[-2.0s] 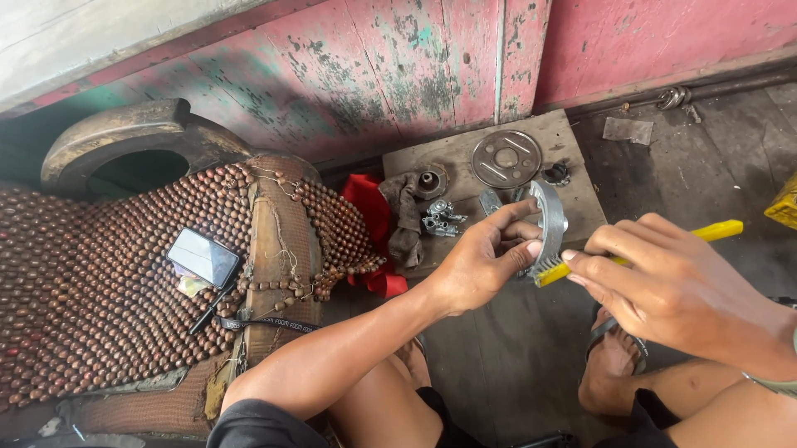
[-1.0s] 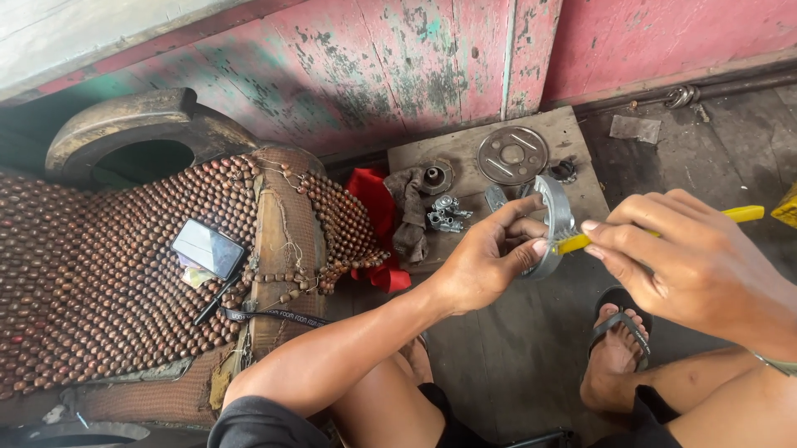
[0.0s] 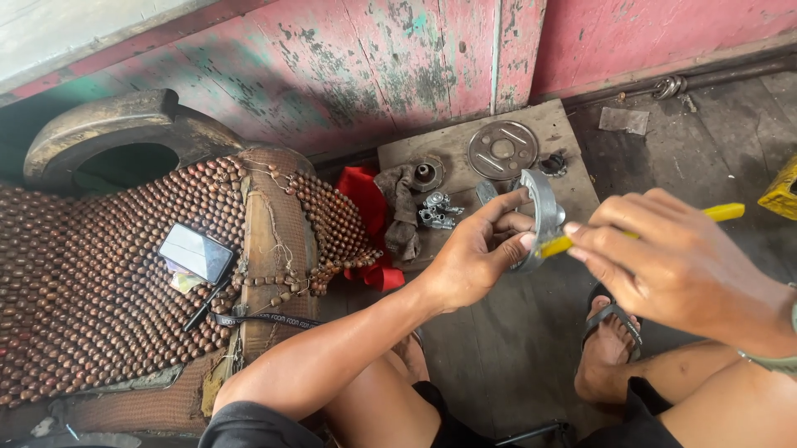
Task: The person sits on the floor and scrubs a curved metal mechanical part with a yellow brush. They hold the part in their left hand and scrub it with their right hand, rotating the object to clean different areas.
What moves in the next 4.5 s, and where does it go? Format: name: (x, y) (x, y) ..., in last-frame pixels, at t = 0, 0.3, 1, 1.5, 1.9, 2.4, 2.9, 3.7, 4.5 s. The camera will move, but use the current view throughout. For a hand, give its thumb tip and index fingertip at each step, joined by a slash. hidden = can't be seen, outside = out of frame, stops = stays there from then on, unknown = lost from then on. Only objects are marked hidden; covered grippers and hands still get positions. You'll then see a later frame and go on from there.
yellow wire brush: (640, 230) (641, 230) (631, 241) (644, 226) (635, 229) (627, 240) (646, 231) (635, 242) (666, 217)
right hand: (576, 250)/(576, 243) (576, 249)/(580, 240) (569, 261)/(570, 250) (581, 239)/(587, 237) (570, 248)/(574, 239) (565, 261)/(567, 249) (584, 247)/(589, 242) (569, 255)/(575, 249) (598, 227)/(602, 220)

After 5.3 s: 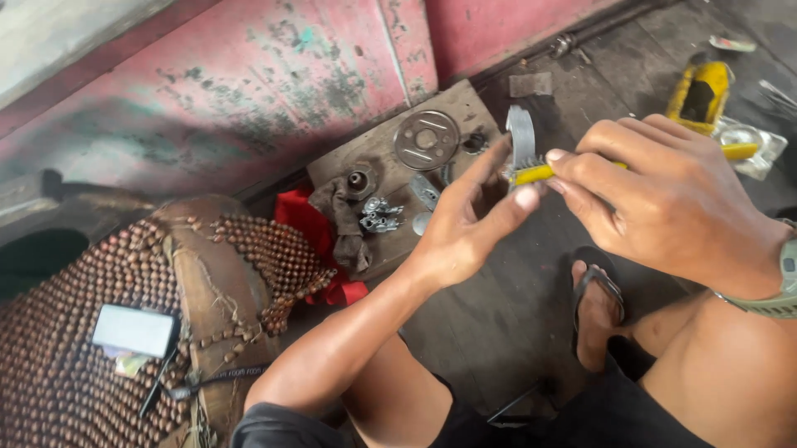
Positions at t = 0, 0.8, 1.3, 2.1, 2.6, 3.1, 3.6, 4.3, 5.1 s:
curved metal brake shoe: (522, 143) outside outside outside outside (667, 307) (608, 247) (497, 232) (495, 246)
yellow wire brush: (633, 164) outside outside outside outside outside (727, 265) (578, 234) (571, 237)
left hand: (531, 193)/(532, 134) outside outside outside outside (664, 324)/(665, 290) (603, 254)/(606, 244) (495, 239)/(497, 233) (493, 253)/(496, 247)
right hand: (558, 169)/(566, 172) outside outside outside outside (779, 368)/(775, 332) (656, 282)/(660, 262) (540, 270)/(534, 248) (535, 265)/(534, 249)

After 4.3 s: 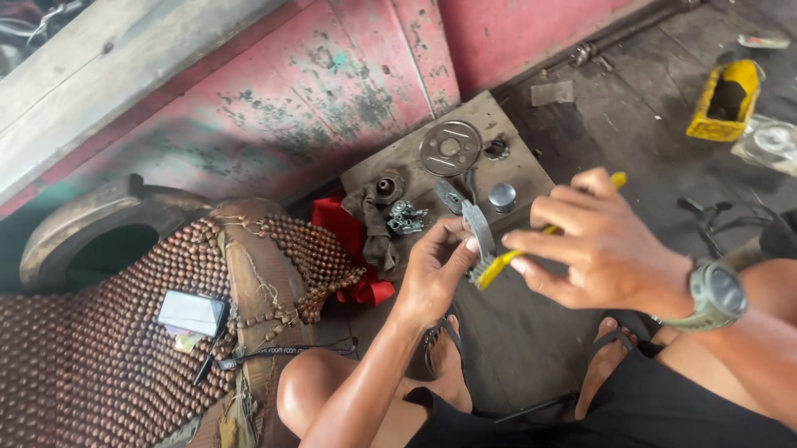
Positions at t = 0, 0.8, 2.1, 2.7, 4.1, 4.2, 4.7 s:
curved metal brake shoe: (478, 234) (483, 249) (541, 241) (552, 248) (544, 244) stops
yellow wire brush: (548, 233) (549, 237) (612, 241) (644, 244) (642, 230) (639, 233) (632, 239)
left hand: (475, 240)/(480, 236) (480, 256)/(486, 251) (537, 248)/(543, 242) (546, 254)/(556, 231) (539, 248)/(548, 222) stops
right hand: (513, 266)/(510, 247) (515, 264)/(516, 249) (577, 261)/(601, 249) (600, 262)/(625, 252) (601, 242)/(625, 232) (592, 251)/(618, 242) (589, 256)/(612, 247)

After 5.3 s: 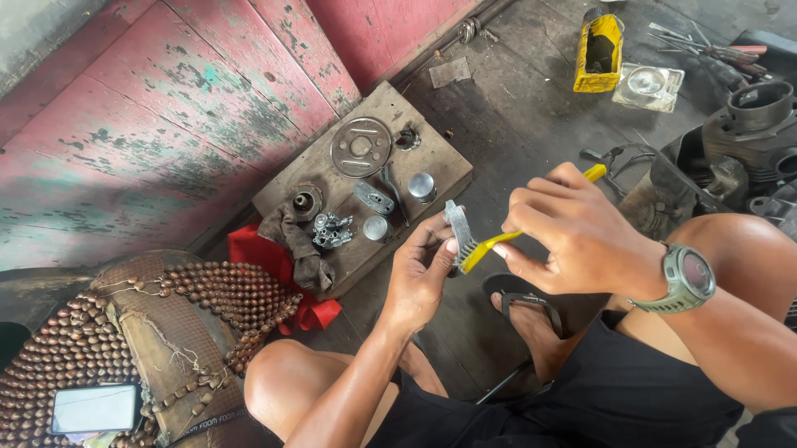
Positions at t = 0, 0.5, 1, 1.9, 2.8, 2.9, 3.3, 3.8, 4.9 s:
yellow wire brush: (530, 223) (549, 202) (531, 225) (544, 205) (545, 201) (542, 203) (533, 214) (534, 209) (544, 195)
right hand: (500, 244)/(521, 234) (512, 221)/(534, 208) (500, 247)/(519, 236) (509, 227)/(529, 215) (510, 223)/(530, 211) (505, 227)/(526, 216) (499, 238)/(518, 225) (501, 234)/(522, 221) (509, 215)/(529, 206)

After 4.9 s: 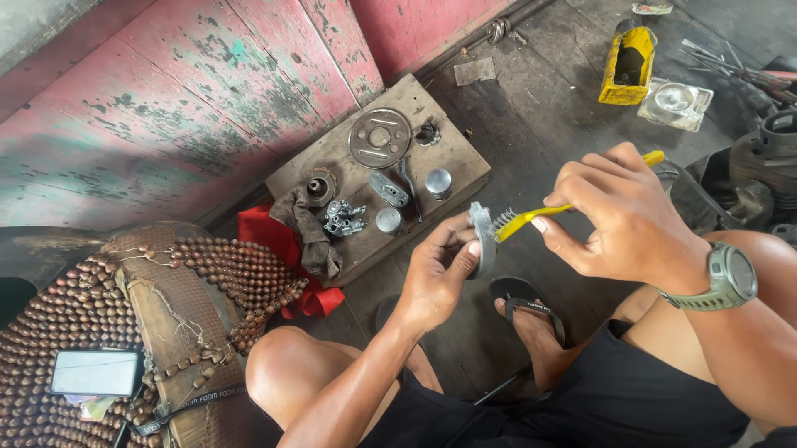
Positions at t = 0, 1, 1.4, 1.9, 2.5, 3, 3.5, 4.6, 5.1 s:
curved metal brake shoe: (483, 236) (478, 233) (481, 236) (475, 228) (477, 233) (468, 226) (471, 227) (462, 228) (473, 235)
yellow wire brush: (577, 200) (566, 209) (571, 204) (554, 224) (562, 210) (550, 223) (552, 222) (546, 220) (550, 212)
left hand: (478, 244)/(483, 214) (474, 242)/(479, 211) (477, 245)/(481, 216) (471, 238)/(473, 209) (473, 242)/(478, 214) (464, 233)/(467, 207) (468, 236)/(471, 212) (459, 236)/(460, 209) (468, 244)/(473, 216)
right hand: (538, 217)/(559, 210) (526, 231)/(548, 221) (535, 219)/(556, 212) (518, 242)/(538, 233) (526, 229)/(547, 219) (516, 242)/(535, 234) (515, 240)/(538, 232) (512, 238)/(532, 232) (515, 227)/(536, 226)

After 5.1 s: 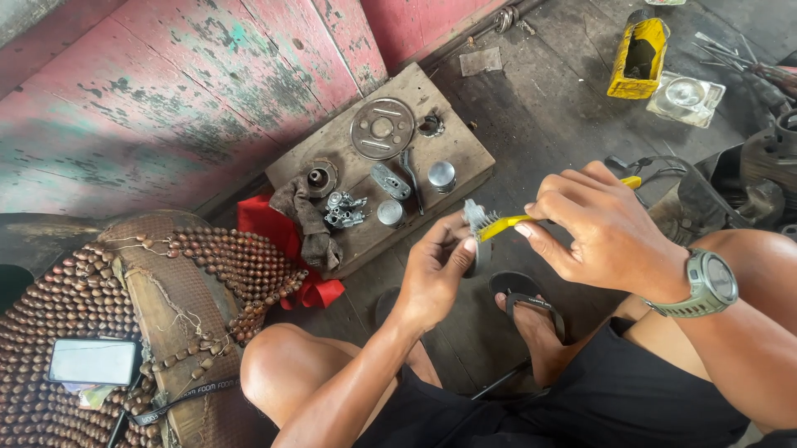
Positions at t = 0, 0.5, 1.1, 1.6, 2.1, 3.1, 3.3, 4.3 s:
curved metal brake shoe: (477, 231) (461, 221) (470, 228) stops
left hand: (472, 240)/(477, 211) (456, 230)/(458, 202) (469, 237)/(472, 207) (465, 236)/(468, 204) (465, 238)/(471, 208) stops
right hand: (522, 224)/(543, 223) (512, 237)/(535, 235) (519, 226)/(541, 225) (518, 226)/(541, 226) (520, 220)/(540, 215) (518, 227)/(532, 219) (528, 221)/(541, 214) (519, 231)/(533, 223)

